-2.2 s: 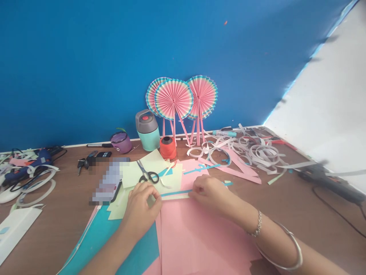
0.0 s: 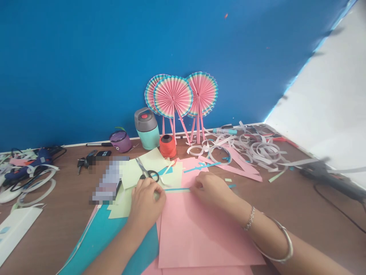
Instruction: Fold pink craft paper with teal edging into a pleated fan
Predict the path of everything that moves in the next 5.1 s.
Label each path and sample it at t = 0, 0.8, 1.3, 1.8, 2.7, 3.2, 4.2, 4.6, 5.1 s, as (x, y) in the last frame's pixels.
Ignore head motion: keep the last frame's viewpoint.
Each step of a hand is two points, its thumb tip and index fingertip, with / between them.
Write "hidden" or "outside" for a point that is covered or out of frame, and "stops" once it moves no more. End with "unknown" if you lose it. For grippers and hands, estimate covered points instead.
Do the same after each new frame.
pink paper sheet: (201, 229) (201, 229) (201, 229) (202, 232) (204, 230) (203, 231) (198, 232) (198, 231) (193, 231)
teal edging strip: (179, 189) (179, 189) (180, 190) (185, 190) (190, 189) (191, 189) (184, 195) (185, 195) (182, 197)
left hand: (160, 192)/(161, 197) (160, 192)/(161, 197) (153, 193)/(159, 190) (186, 218)/(191, 195) (185, 217)/(190, 195) (179, 218)/(189, 200) (179, 217)/(185, 215) (189, 226)/(196, 210) (185, 221)/(190, 216)
right hand: (198, 187)/(202, 193) (199, 188)/(203, 193) (199, 188)/(202, 193) (198, 187)/(201, 193) (208, 188)/(214, 193) (215, 180)/(227, 183) (212, 169)/(210, 175) (192, 175)/(183, 169) (192, 175)/(192, 176)

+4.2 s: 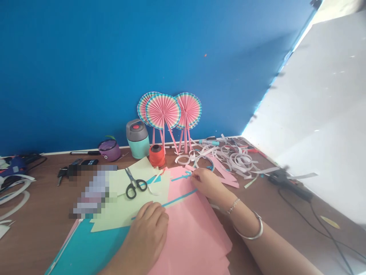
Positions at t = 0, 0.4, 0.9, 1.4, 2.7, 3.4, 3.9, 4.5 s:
pink paper sheet: (182, 238) (182, 237) (178, 237) (177, 239) (172, 243) (172, 243) stops
teal edging strip: (170, 202) (171, 202) (168, 205) (166, 207) stops
left hand: (165, 224)/(171, 222) (174, 232)/(181, 216) (171, 227)/(175, 222) (168, 227)/(171, 230) (167, 230)/(175, 225) (165, 231)/(178, 222) stops
right hand: (196, 177)/(195, 182) (178, 183)/(170, 178) (179, 183)/(179, 184) (188, 180)/(185, 182) (183, 185)/(183, 184) (184, 190)/(183, 195) (185, 198)/(187, 202) (186, 200)/(187, 203)

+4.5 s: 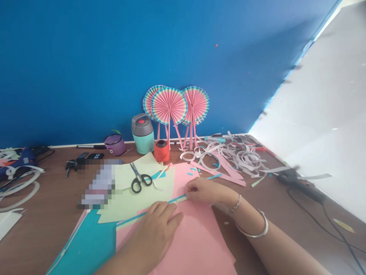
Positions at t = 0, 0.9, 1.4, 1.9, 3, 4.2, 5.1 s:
pink paper sheet: (176, 241) (176, 241) (176, 241) (176, 241) (177, 239) (171, 239) (170, 229)
teal edging strip: (169, 202) (169, 202) (169, 202) (169, 202) (170, 201) (158, 197) (160, 189)
black-handled scissors: (138, 177) (138, 177) (138, 177) (138, 177) (138, 177) (138, 177) (159, 157)
left hand: (170, 226)/(183, 218) (170, 225)/(182, 217) (171, 228)/(182, 217) (172, 227)/(181, 217) (171, 226)/(182, 218) (158, 197)/(165, 196) (156, 193)/(162, 190)
right hand: (191, 196)/(192, 200) (191, 196)/(192, 199) (191, 196)/(194, 198) (194, 194)/(197, 197) (193, 191)/(199, 194) (156, 175)/(153, 176) (161, 171)/(158, 165)

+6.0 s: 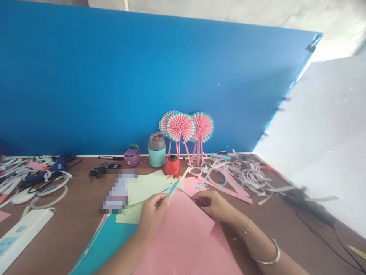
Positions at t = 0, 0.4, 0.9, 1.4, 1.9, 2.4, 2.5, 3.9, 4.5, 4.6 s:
pink paper sheet: (174, 237) (174, 237) (174, 236) (175, 236) (175, 236) (175, 236) (176, 236) (208, 240) (199, 240) (199, 241)
teal edging strip: (169, 195) (170, 195) (170, 195) (170, 195) (170, 195) (170, 196) (170, 197) (223, 268) (223, 273) (223, 273)
black-handled scissors: (193, 198) (194, 198) (193, 198) (193, 199) (193, 199) (196, 193) (199, 192) (204, 191) stops
left hand: (167, 199)/(170, 197) (167, 200)/(170, 197) (168, 200)/(170, 198) (169, 200)/(170, 197) (168, 200)/(171, 198) (168, 200)/(171, 196) (168, 201)/(171, 196) (153, 191)/(152, 183) (187, 243)/(197, 231) (187, 245)/(197, 232)
right hand: (196, 208)/(190, 203) (196, 207)/(189, 201) (194, 207)/(189, 204) (193, 206)/(189, 203) (194, 207)/(189, 204) (201, 200)/(197, 193) (202, 197)/(200, 192) (207, 209)/(200, 210) (211, 185)/(205, 183) (215, 182)/(210, 180)

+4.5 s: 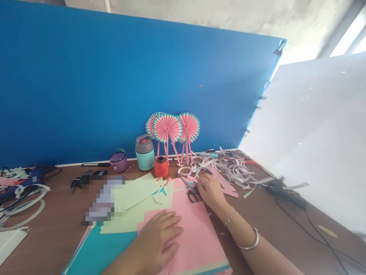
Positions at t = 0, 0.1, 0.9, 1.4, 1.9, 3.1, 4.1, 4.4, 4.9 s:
pink paper sheet: (186, 241) (186, 241) (183, 249) stops
thin white tape roll: hidden hidden hidden hidden (220, 148) (170, 192) (191, 188) (197, 185) (203, 181)
left hand: (176, 245)/(186, 231) (176, 247)/(186, 232) (175, 240)/(185, 235) (174, 239)/(184, 234) (174, 236)/(182, 233) (161, 213)/(167, 208) (145, 194)/(143, 190) (139, 191)/(136, 186) (141, 194)/(138, 189)
right hand: (200, 183)/(194, 182) (203, 180)/(199, 179) (212, 176)/(211, 169) (221, 174)/(221, 171) (215, 163)/(208, 158) (170, 208)/(162, 195) (177, 198)/(185, 203) (192, 186)/(191, 195) (197, 187)/(195, 194)

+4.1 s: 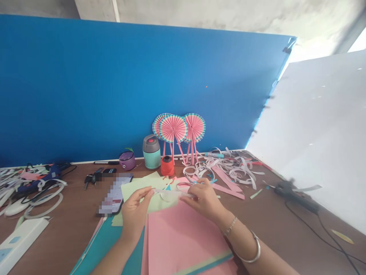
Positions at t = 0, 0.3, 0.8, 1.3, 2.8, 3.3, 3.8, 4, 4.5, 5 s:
thin white tape roll: (197, 186) (202, 183) (208, 180) hidden (223, 175) stops
white tape strip: (170, 192) (170, 188) (174, 190) (171, 195) (156, 187) (144, 181) (157, 190) (161, 196) (165, 194) (160, 192)
left hand: (153, 191)/(150, 187) (147, 188)/(144, 184) (148, 191)/(146, 186) (146, 195)/(147, 189) (138, 191)/(138, 187) (127, 184)/(124, 180) (141, 197)/(143, 192) (145, 206)/(147, 202) (140, 199)/(140, 196) (137, 191)/(135, 188)
right hand: (183, 196)/(191, 201) (197, 185)/(196, 194) (203, 187)/(201, 193) unknown

